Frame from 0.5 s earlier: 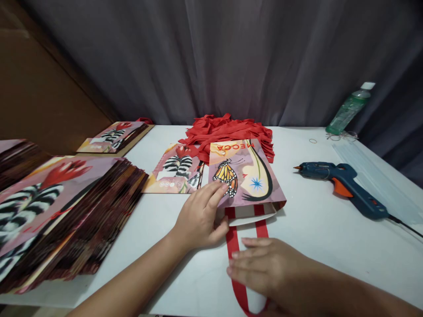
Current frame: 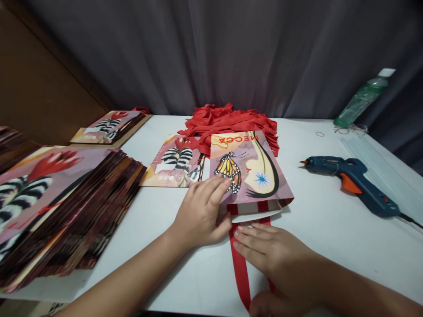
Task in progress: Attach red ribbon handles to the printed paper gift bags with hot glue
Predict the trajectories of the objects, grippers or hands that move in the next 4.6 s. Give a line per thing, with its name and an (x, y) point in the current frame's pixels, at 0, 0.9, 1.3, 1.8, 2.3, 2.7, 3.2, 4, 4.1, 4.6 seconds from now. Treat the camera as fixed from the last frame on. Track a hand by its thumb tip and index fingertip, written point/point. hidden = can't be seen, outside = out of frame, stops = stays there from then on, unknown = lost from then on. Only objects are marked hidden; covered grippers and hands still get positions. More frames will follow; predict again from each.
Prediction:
left hand: (224, 211)/(232, 180) (224, 208)/(234, 178) (225, 209)/(236, 178) (237, 246)/(248, 221) (228, 257)/(246, 222) (229, 254)/(247, 221) stops
right hand: outside/(234, 243) (260, 242)/(263, 224) (267, 226)/(264, 213) (265, 226)/(264, 215) (267, 242)/(272, 252) (259, 244)/(266, 228) (263, 241)/(271, 235) (249, 313)/(234, 255) (248, 314)/(234, 255) (246, 302)/(238, 240)

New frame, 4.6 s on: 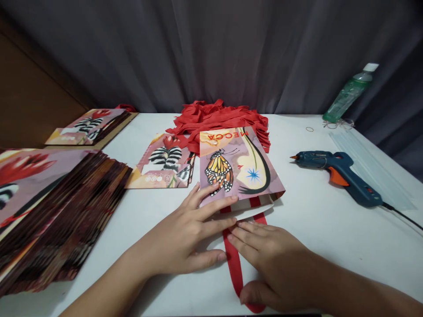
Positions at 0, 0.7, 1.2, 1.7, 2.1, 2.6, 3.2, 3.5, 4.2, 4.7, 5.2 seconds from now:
left hand: (220, 253)/(239, 222) (218, 252)/(238, 223) (216, 246)/(239, 223) (217, 245)/(238, 222) (218, 245)/(240, 222) (233, 252)/(235, 219) (234, 251)/(236, 220) (233, 250)/(235, 219) (225, 243)/(236, 220) (220, 238)/(235, 217) (221, 235)/(235, 216)
right hand: (237, 304)/(231, 239) (235, 297)/(227, 236) (235, 280)/(229, 236) (244, 284)/(239, 233) (256, 232)/(256, 211) (253, 238)/(253, 215) (252, 244)/(255, 223) (254, 238)/(255, 222) (239, 291)/(237, 251) (357, 165)/(356, 178) (331, 172)/(342, 178)

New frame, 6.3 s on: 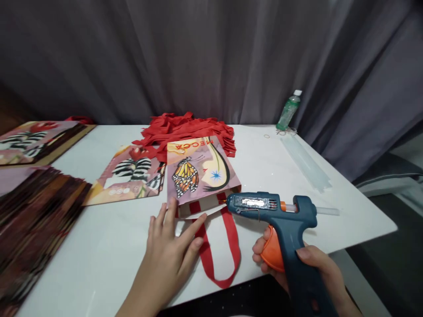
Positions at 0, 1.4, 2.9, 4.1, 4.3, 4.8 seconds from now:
blue hot glue gun: (288, 229) (241, 222) (233, 218) (237, 214) stops
left hand: (194, 236)/(205, 216) (198, 245)/(207, 221) stops
right hand: (298, 250)/(269, 236) (243, 213)/(223, 226) (235, 211)/(217, 226) (238, 209)/(222, 225) (236, 208)/(220, 229) (237, 210)/(221, 231)

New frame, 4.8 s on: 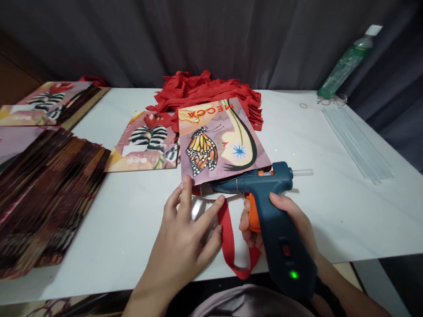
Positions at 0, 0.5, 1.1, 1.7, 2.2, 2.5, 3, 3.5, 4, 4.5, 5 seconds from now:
blue hot glue gun: (271, 201) (271, 201) (270, 200) (269, 200) (272, 205) (274, 207) (278, 210) (279, 220) (278, 225) (276, 222) (264, 220)
right hand: (267, 193)/(246, 215) (268, 192)/(247, 228) (267, 192)/(250, 219) (266, 193)/(245, 214) (270, 198)/(252, 227) (271, 199)/(251, 221) (275, 204)/(254, 236) (271, 224)/(255, 241) (261, 237)/(257, 228) (251, 247)/(259, 254) (259, 244)/(264, 241)

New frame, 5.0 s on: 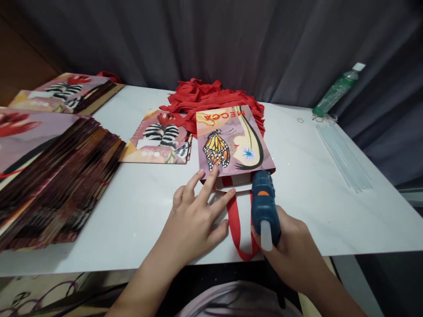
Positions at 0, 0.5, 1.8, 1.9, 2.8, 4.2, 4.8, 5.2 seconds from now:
blue hot glue gun: (265, 211) (264, 213) (292, 200) (293, 199) (302, 199) (298, 209) (309, 212) (348, 186)
left hand: (226, 217)/(234, 193) (225, 216)/(233, 193) (219, 220)/(227, 198) (219, 220)/(227, 198) (224, 220)/(229, 199) stops
right hand: (260, 232)/(264, 230) (269, 234)/(259, 226) (283, 219)/(273, 212) (285, 218)/(275, 212) (290, 216)/(281, 216) (285, 228)/(277, 228) (301, 230)/(296, 222) unknown

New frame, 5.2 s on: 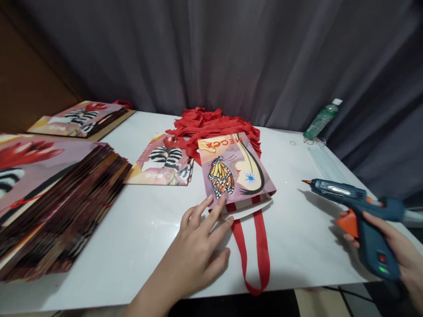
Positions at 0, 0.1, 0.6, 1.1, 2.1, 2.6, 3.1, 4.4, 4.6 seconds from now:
blue hot glue gun: (344, 209) (351, 203) (327, 192) stops
left hand: (225, 245)/(233, 223) (223, 244)/(232, 222) (217, 240)/(230, 217) (221, 238)/(231, 218) (222, 238)/(232, 219) stops

